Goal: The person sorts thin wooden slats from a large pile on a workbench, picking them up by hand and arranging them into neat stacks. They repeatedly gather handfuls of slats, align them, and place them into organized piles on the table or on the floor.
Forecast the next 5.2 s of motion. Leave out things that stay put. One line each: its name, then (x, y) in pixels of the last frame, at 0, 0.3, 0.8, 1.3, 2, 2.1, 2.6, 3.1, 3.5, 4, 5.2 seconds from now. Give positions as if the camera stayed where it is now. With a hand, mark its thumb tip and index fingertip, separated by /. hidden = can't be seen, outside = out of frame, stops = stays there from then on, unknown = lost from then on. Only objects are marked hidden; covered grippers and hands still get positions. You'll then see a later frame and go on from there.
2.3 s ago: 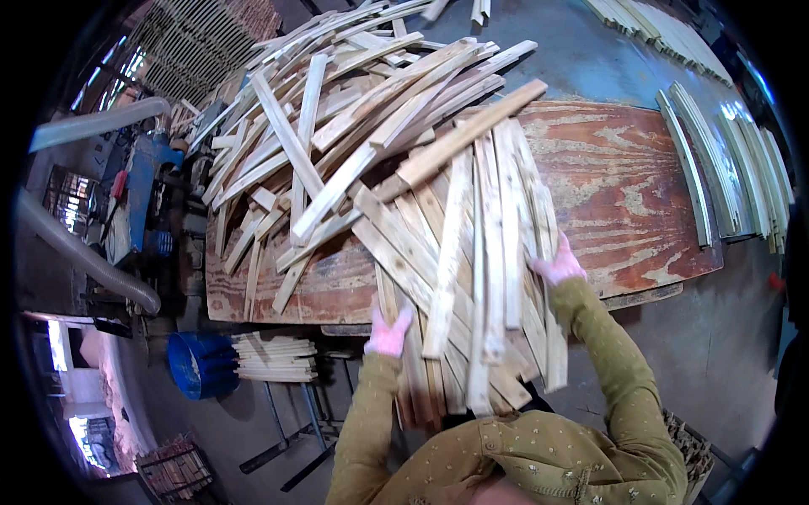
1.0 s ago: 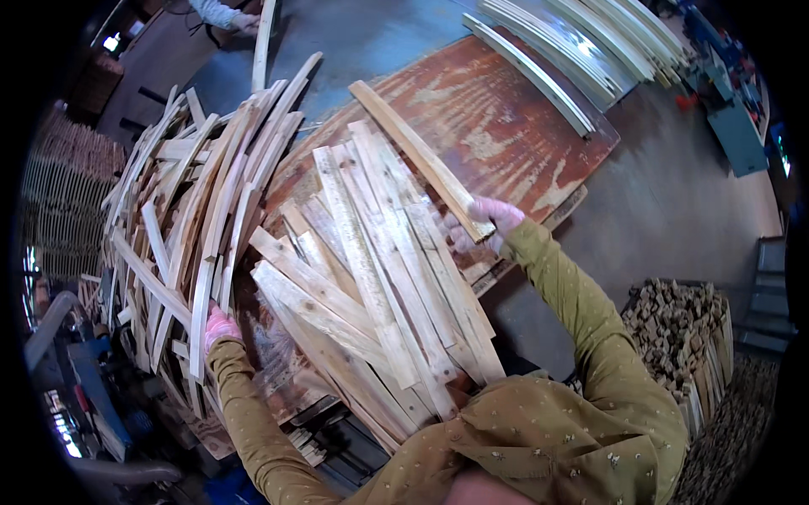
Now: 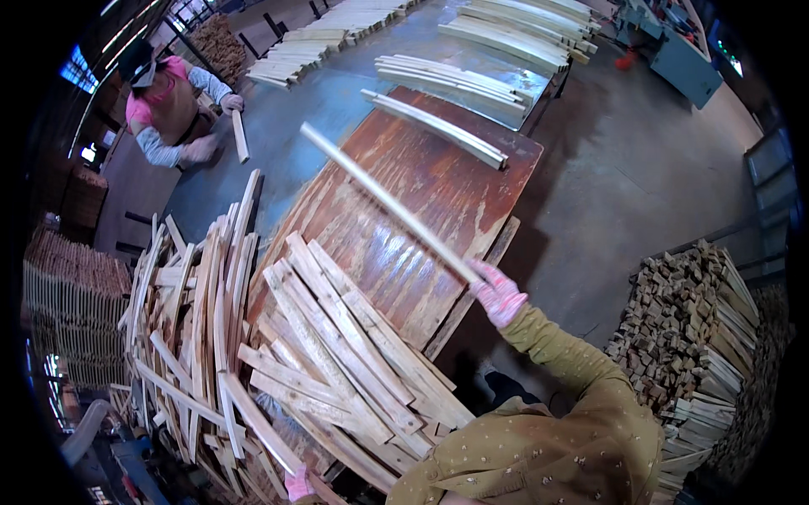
large bundle of wooden slats: (348, 360) (348, 360) (348, 360) (348, 360) (348, 360) (348, 360) (348, 360) (348, 360) (348, 360) (348, 360) (378, 356)
tan curved wooden slat: (394, 206) (485, 46) (512, 59) (512, 59) (512, 59) (512, 59) (512, 59) (512, 59) (512, 59) (512, 59) hidden
pale curved wooden slat: (263, 427) (235, 442) (291, 283) (385, 288) (387, 301) (387, 301) (399, 239) (442, 200) (447, 97) (438, 88) hidden
left hand: (294, 465)/(295, 464) (275, 468)/(277, 468) (329, 339)/(326, 327) (325, 423)/(326, 432) (342, 416)/(325, 419) (342, 417)/(326, 420) (337, 419)/(321, 421) (336, 419)/(319, 423) (335, 419)/(319, 421) (335, 421)/(321, 415) (328, 390)/(312, 377)
right hand: (473, 279)/(469, 258) (549, 85)/(566, 83) (384, 379)/(365, 347) (430, 332)/(425, 331) (433, 330)/(437, 312) (438, 332)/(441, 314) (454, 315)/(456, 294) (501, 221)/(463, 230) (499, 161)/(504, 134) (466, 110)/(480, 90) (434, 331)/(416, 325)

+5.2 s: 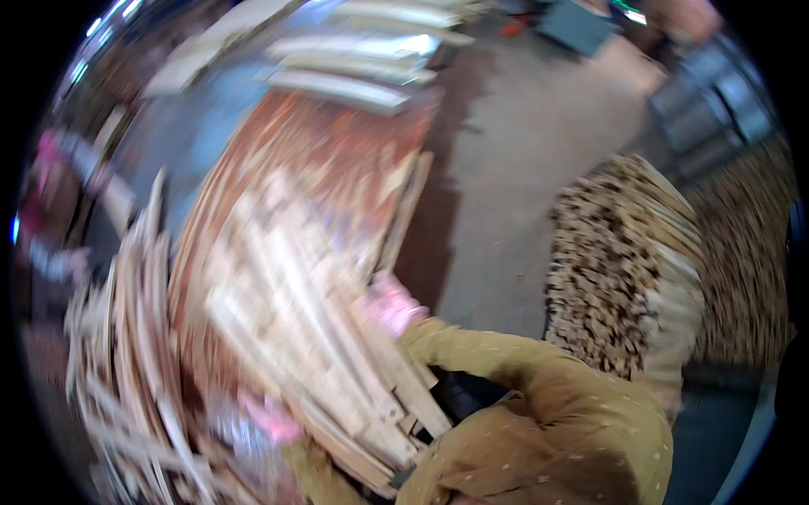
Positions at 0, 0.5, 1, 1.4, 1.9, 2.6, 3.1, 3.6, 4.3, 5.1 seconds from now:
large bundle of wooden slats: (316, 322) (350, 333) (334, 367) (332, 436) outside (216, 453) outside (654, 438) (667, 386) (644, 450)
left hand: (277, 390)/(256, 381) (322, 428)/(326, 408) (384, 414)/(350, 399) (434, 426)/(347, 419) outside (283, 442)/(208, 433) (505, 489)/outside (676, 402)/(656, 410) (671, 367)/(673, 345) (678, 388)/(687, 383)
right hand: (368, 282)/(347, 285) (421, 280)/(404, 297) unknown

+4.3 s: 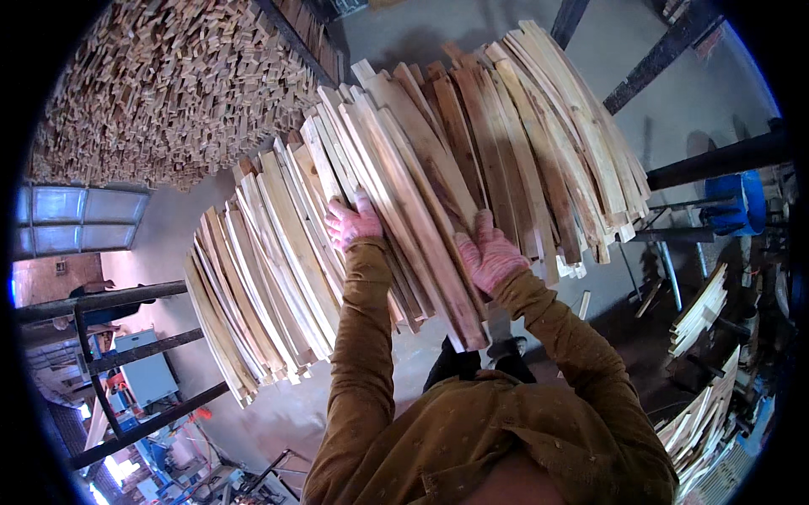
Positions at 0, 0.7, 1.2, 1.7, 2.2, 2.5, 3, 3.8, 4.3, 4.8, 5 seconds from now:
large bundle of wooden slats: (402, 208) (540, 231) hidden hidden hidden hidden hidden hidden hidden hidden hidden
knotty wooden slat: (584, 306) (584, 306) (584, 306) (571, 315) (636, 336) (647, 250) hidden hidden hidden hidden hidden
left hand: (361, 190)/(330, 199) (385, 169)/(362, 146) (535, 356)/(547, 334) (531, 338)/(538, 316) (606, 392)/(601, 389) (622, 372)/(622, 353) (583, 366)/(582, 373) outside (541, 503)/outside outside/(537, 504) outside
right hand: (460, 238)/(488, 212) (515, 323)/(533, 290) (552, 368)/(552, 369) (556, 350)/(562, 351) (624, 377)/(618, 361) (635, 369)/(639, 354) (583, 420)/(589, 415) outside outside outside (537, 500)/outside

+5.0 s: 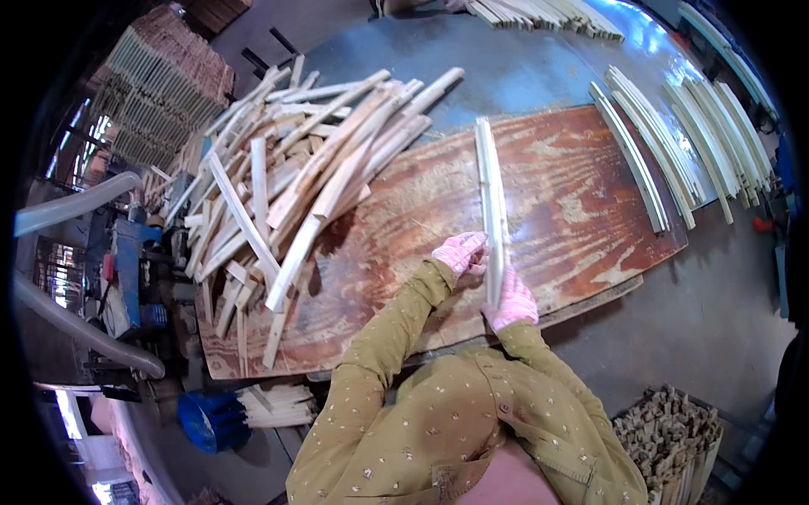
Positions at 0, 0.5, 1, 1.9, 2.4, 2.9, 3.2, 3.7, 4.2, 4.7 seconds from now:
pale slat with dark knots: (498, 202) (498, 247) (661, 430) hidden hidden hidden hidden hidden hidden hidden
white wooden slat: (488, 208) (485, 245) (662, 421) hidden hidden hidden hidden hidden hidden hidden
reddish-streaked wooden slat: hidden (345, 229) (386, 243) (478, 276) (471, 242) (479, 222) stops
pale pinkish wooden slat: hidden hidden hidden (509, 258) (533, 242) (443, 217) (486, 205) (513, 192) (519, 185) (519, 185)
pair of thin white slats: (636, 154) (636, 154) (636, 154) (636, 154) (636, 154) (636, 154) (631, 139) (575, 168) (552, 170) (552, 181)
left hand: (476, 236)/(478, 232) (360, 191)/(340, 159) (484, 282)/(491, 243) (482, 293)/(495, 296) (458, 251)/(481, 260) (472, 264)/(465, 246) (505, 246)/(499, 239) (523, 220)/(506, 228) (580, 223)/(549, 196) (651, 213)/(633, 205)
right hand: (486, 308)/(514, 269) (484, 348)/(507, 334) (587, 441)/(603, 436) (482, 334)/(513, 308) (538, 312)/(528, 306) (514, 293)/(524, 271) (635, 202)/(658, 187) (592, 239)/(597, 227) (587, 247)/(589, 231) (670, 225)/(675, 215)

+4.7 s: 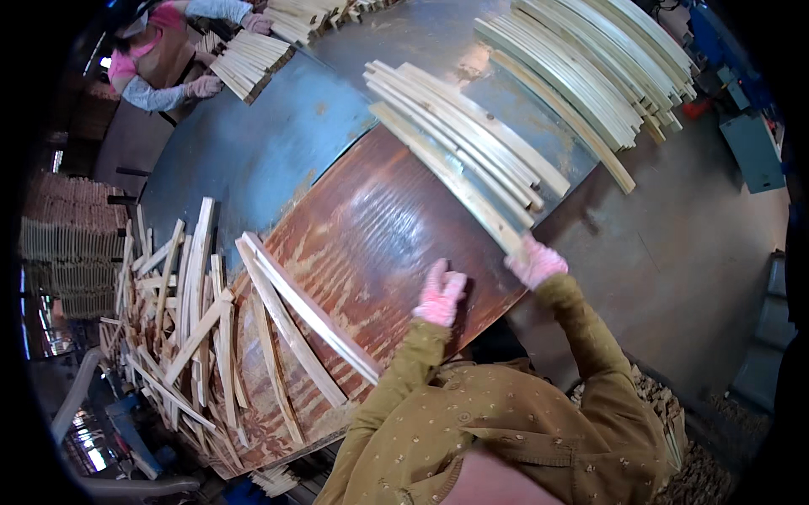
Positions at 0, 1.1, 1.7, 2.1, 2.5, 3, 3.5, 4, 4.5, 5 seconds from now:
pale curved wooden slat: (453, 179) (429, 165) (355, 264) (355, 264) (355, 264) hidden hidden hidden hidden hidden
reddish-streaked wooden slat: (274, 369) (274, 369) (274, 369) (274, 369) (274, 369) (274, 369) (287, 371) (313, 305) (451, 171) (448, 168)
pale pinkish wooden slat: (288, 326) (288, 326) (288, 326) (271, 366) (278, 341) (373, 233) (375, 240) (375, 240) (375, 240) hidden
small stack of pale slats: (470, 136) (445, 144) (410, 208) (400, 225) (400, 225) (400, 225) (400, 225) (400, 225) (400, 225) (376, 214)
left hand: (457, 277)/(441, 262) (479, 186)/(429, 189) (351, 340)/(318, 346) (283, 398)/(293, 371) (318, 387)/(312, 364) (325, 379)/(313, 370) (305, 396)/(305, 388) (251, 392)/(225, 388) (293, 401)/(265, 387) (354, 315)/(306, 304)
right hand: (507, 263)/(523, 234) (488, 172)/(484, 158) (457, 231)/(466, 195) (304, 367)/(297, 347) (303, 366)/(304, 337) (403, 273)/(417, 240) (340, 351)/(335, 319) (330, 373)/(343, 344) (490, 266)/(520, 234) (399, 253)/(429, 191)

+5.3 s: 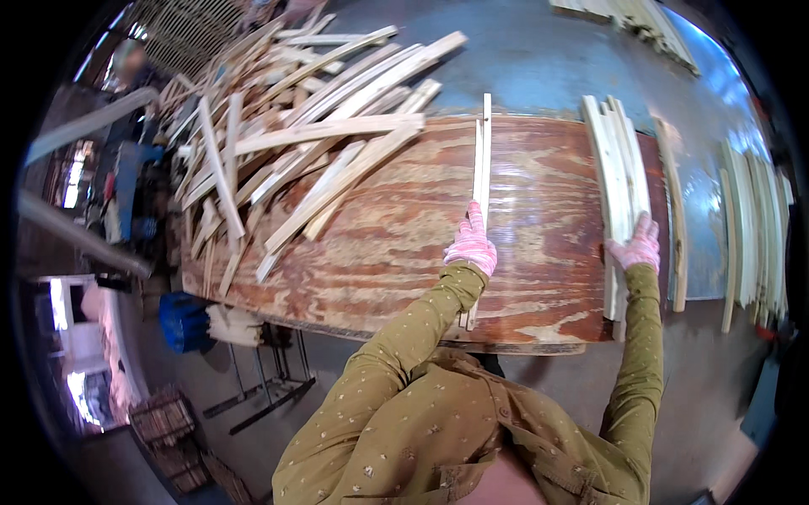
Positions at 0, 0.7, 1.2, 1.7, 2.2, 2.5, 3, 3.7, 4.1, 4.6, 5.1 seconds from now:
pair of thin white slats: (480, 208) (414, 223) stops
small stack of pale slats: (622, 202) (555, 211) (558, 242) stops
long beige wooden slat: (339, 187) (321, 194) (333, 208) (410, 226) (434, 222) (410, 236) stops
white wooden slat: (307, 212) (307, 212) (307, 212) (336, 223) (315, 226) (361, 197) (522, 234) (514, 238) stops
broad curved wooden slat: (329, 130) (329, 130) (329, 130) (329, 130) (329, 130) (329, 130) (352, 134) (471, 211) (507, 217) (503, 232) (503, 232)
cream wooden slat: (373, 158) (373, 158) (373, 158) (373, 158) (373, 158) (373, 158) (373, 158) (382, 172) (348, 202) (414, 204) (482, 239)
long pale wooden slat: hidden hidden (374, 102) (374, 102) (374, 102) (374, 102) (374, 102) (374, 102) (374, 102) (374, 102) (382, 87)
left hand: (488, 245)/(467, 202) (341, 224)/(314, 199) (332, 261)/(345, 264) (332, 260)/(308, 232) (326, 235)/(316, 209) (375, 182)/(360, 166) (295, 158)/(296, 133) (372, 240)/(354, 204) (326, 257)/(359, 246) (334, 170)/(307, 138) (331, 147)/(325, 131)
right hand: (611, 248)/(650, 215) (537, 273)/(582, 248) (331, 236)/(364, 224) (417, 267)/(428, 250) (426, 274)/(467, 254) (369, 274)/(408, 243) (527, 301)/(560, 279) (447, 242)/(474, 224) (493, 247)/(524, 228) (411, 234)/(439, 217) (481, 253)/(507, 248)

